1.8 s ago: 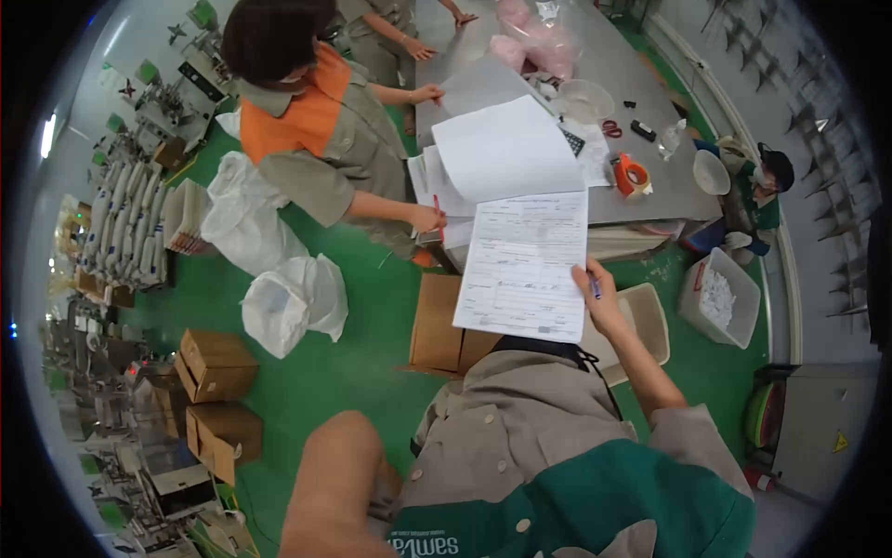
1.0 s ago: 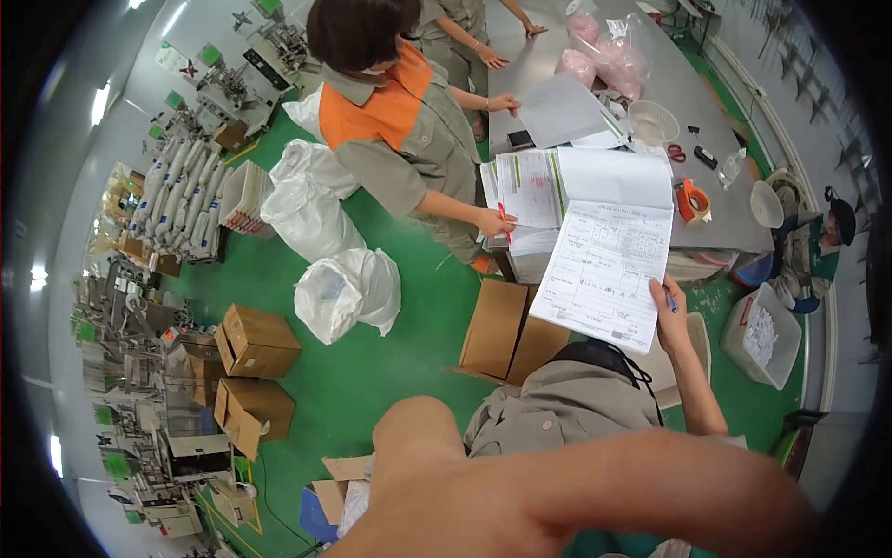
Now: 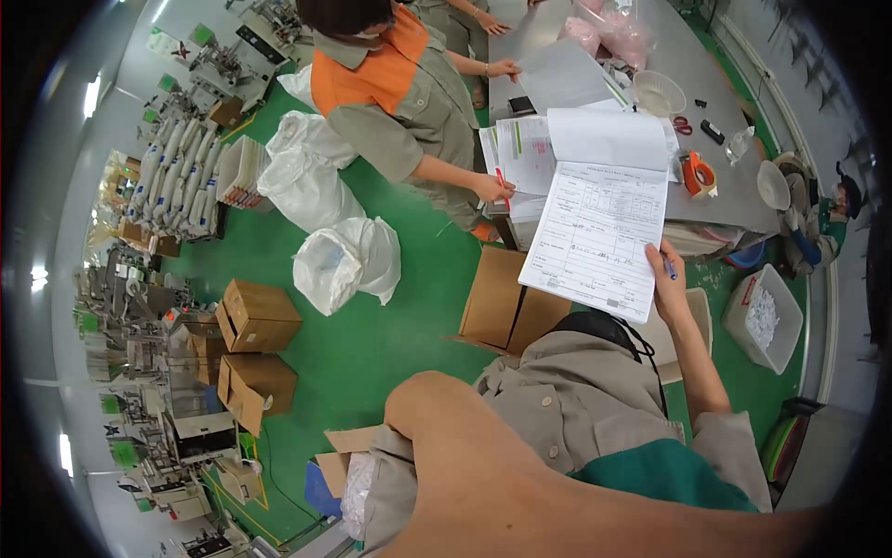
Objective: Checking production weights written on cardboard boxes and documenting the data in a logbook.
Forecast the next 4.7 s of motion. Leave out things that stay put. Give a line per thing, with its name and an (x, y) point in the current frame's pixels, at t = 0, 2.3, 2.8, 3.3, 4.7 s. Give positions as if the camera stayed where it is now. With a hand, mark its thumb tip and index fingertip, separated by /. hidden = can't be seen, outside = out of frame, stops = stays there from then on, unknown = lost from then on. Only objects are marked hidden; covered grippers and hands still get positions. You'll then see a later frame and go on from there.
clipped stack of white paper forms: (596, 229) (534, 221) (554, 229) (577, 229) (518, 313)
blue ballpoint pen: (669, 268) (604, 292) (624, 282) (647, 276) (602, 307)
right hand: (648, 251)/(640, 244) (581, 267)/(583, 253) (604, 263)/(600, 251) (626, 259)/(620, 249) (571, 302)/(557, 295)

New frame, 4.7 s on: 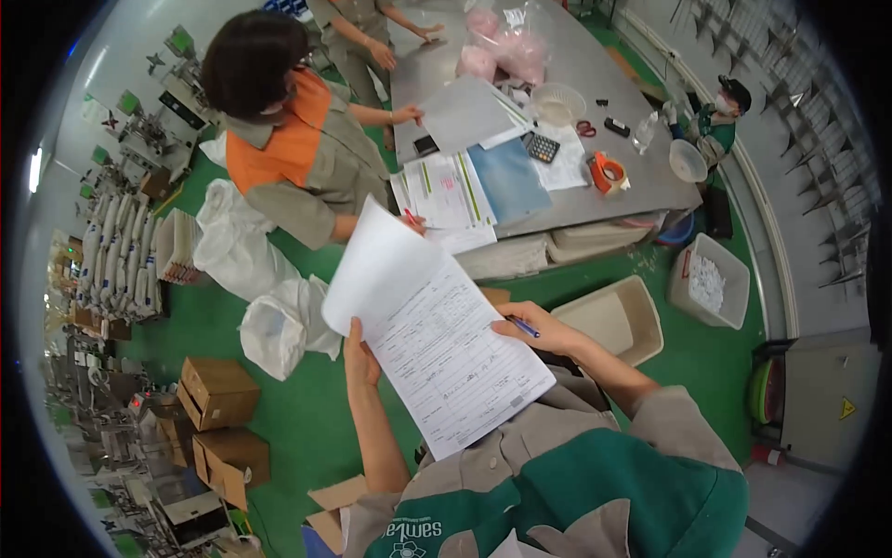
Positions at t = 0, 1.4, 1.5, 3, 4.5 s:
clipped stack of white paper forms: (449, 349) (278, 442) (276, 439) (235, 168) (290, 96)
blue ballpoint pen: (525, 328) (312, 420) (308, 418) hidden (297, 61)
left hand: (351, 322)/(361, 313) (249, 430)/(264, 416) (246, 427)/(262, 414) (222, 165)/(229, 166) (261, 93)/(262, 95)
right hand: (493, 330)/(480, 325) (292, 423)/(303, 424) (288, 418)/(300, 418) (245, 146)/(252, 145) (287, 69)/(290, 74)

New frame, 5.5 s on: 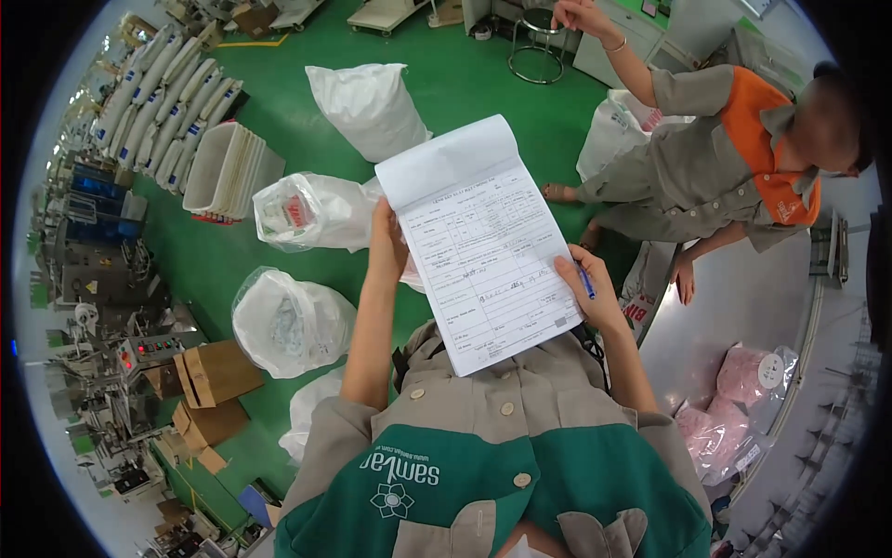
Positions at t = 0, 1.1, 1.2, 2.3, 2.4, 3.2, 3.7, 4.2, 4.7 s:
clipped stack of white paper forms: (486, 258) (483, 225) (483, 224) (711, 289) stops
blue ballpoint pen: (585, 280) hidden hidden (565, 255) (560, 264) (623, 293) (602, 354) (594, 392) (551, 360)
left hand: (380, 200)/(406, 194) (413, 255)/(451, 260) (413, 255)/(451, 259) (567, 423)/(592, 433) (592, 427)/(604, 451) (667, 239)/(674, 269) (685, 231)/(682, 252) (574, 280)/(560, 283) (629, 266)/(607, 277)
right hand: (558, 262)/(549, 260) (557, 249)/(545, 237) (557, 248)/(545, 235) (552, 254)/(557, 253) (550, 258)/(556, 258) (615, 284)/(605, 286) (615, 338)/(607, 342) (617, 390)/(610, 393) (569, 347)/(560, 348)

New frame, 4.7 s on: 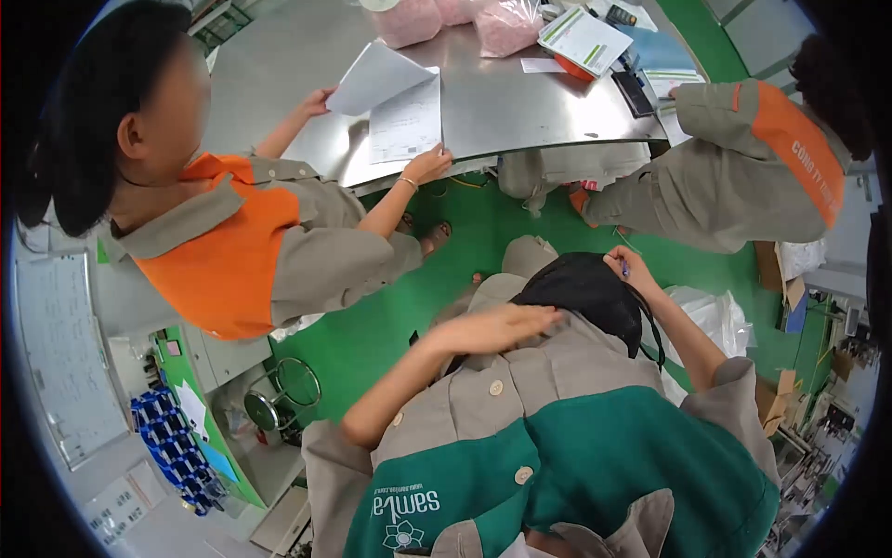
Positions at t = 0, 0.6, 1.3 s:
blue ballpoint pen: (624, 268) (627, 263) (659, 287)
left hand: (545, 317)/(553, 309) (540, 291)/(547, 284) (542, 256)/(530, 256)
right hand: (604, 258)/(607, 262) (604, 254)/(613, 256) (637, 269)/(644, 274)

